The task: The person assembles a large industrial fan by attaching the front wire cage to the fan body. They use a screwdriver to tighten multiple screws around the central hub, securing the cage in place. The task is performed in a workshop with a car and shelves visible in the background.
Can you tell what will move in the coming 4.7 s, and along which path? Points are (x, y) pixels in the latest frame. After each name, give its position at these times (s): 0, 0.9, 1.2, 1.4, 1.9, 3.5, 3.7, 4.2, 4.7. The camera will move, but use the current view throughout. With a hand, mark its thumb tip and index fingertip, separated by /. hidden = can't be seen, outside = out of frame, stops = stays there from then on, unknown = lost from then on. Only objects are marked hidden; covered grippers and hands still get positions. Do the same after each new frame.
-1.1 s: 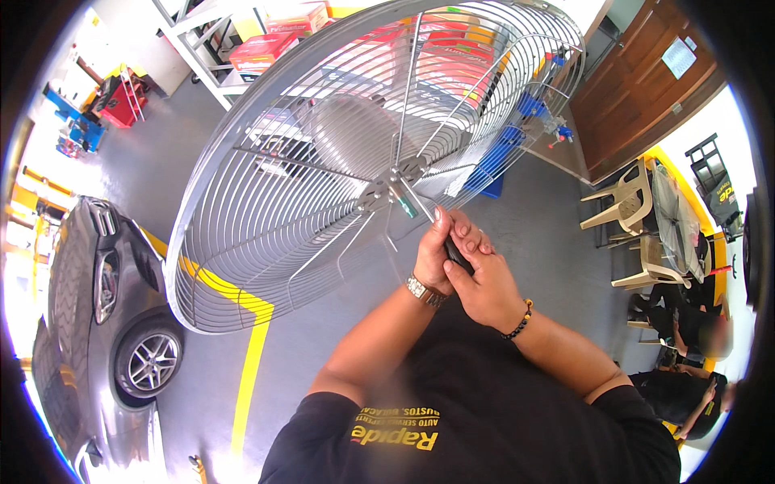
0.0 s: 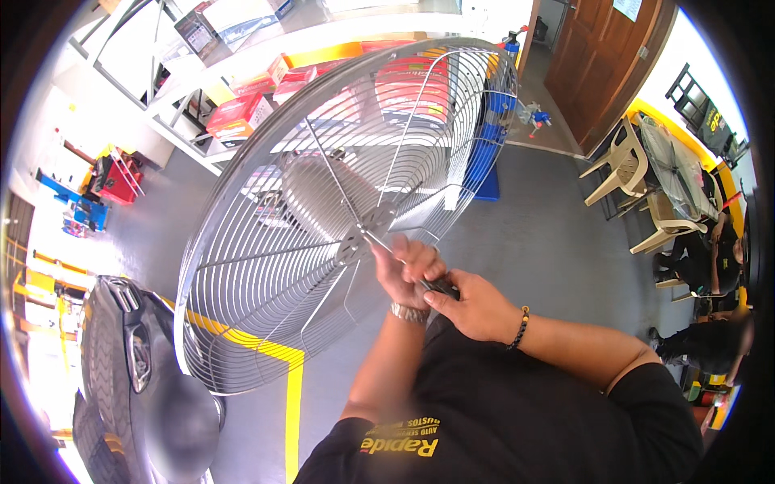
screwdriver with black and blue handle: (418, 271) (406, 262) (404, 261) (400, 258) (490, 305) (381, 17) hidden hidden hidden
left hand: (374, 241)/(398, 258) (409, 255)/(403, 237) (410, 250)/(405, 257) (413, 245)/(411, 249) (410, 306)/(423, 303) (437, 331)/(434, 334) (466, 359)/(460, 364) (475, 325)/(469, 329) (578, 275)/(565, 274)
right hand: (429, 298)/(439, 296) (429, 298)/(444, 279) (424, 297)/(443, 280) (423, 290)/(439, 276) (500, 328)/(504, 322) (507, 169)/(504, 166) (573, 292)/(571, 295) (606, 344)/(599, 349) (642, 323)/(634, 321)

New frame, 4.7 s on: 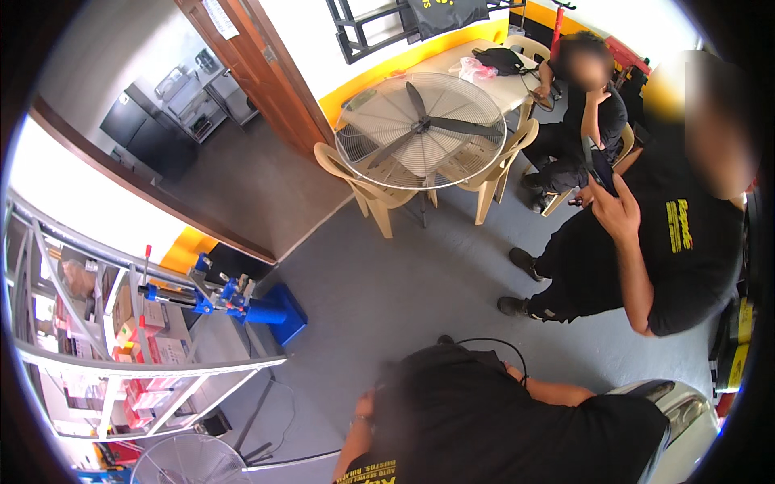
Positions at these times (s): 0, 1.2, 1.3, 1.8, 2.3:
ratchet wrench with blue handle: hidden hidden hidden (340, 106) (491, 200)
left hand: (373, 389)/(368, 389) (344, 117)/(344, 114) (346, 119)/(345, 115) (330, 114)/(331, 115) (424, 144)/(424, 131)
right hand: (505, 360)/(493, 365) (462, 380)/(454, 389) (469, 394)/(468, 399) (485, 212)/(490, 218) (497, 189)/(492, 193)

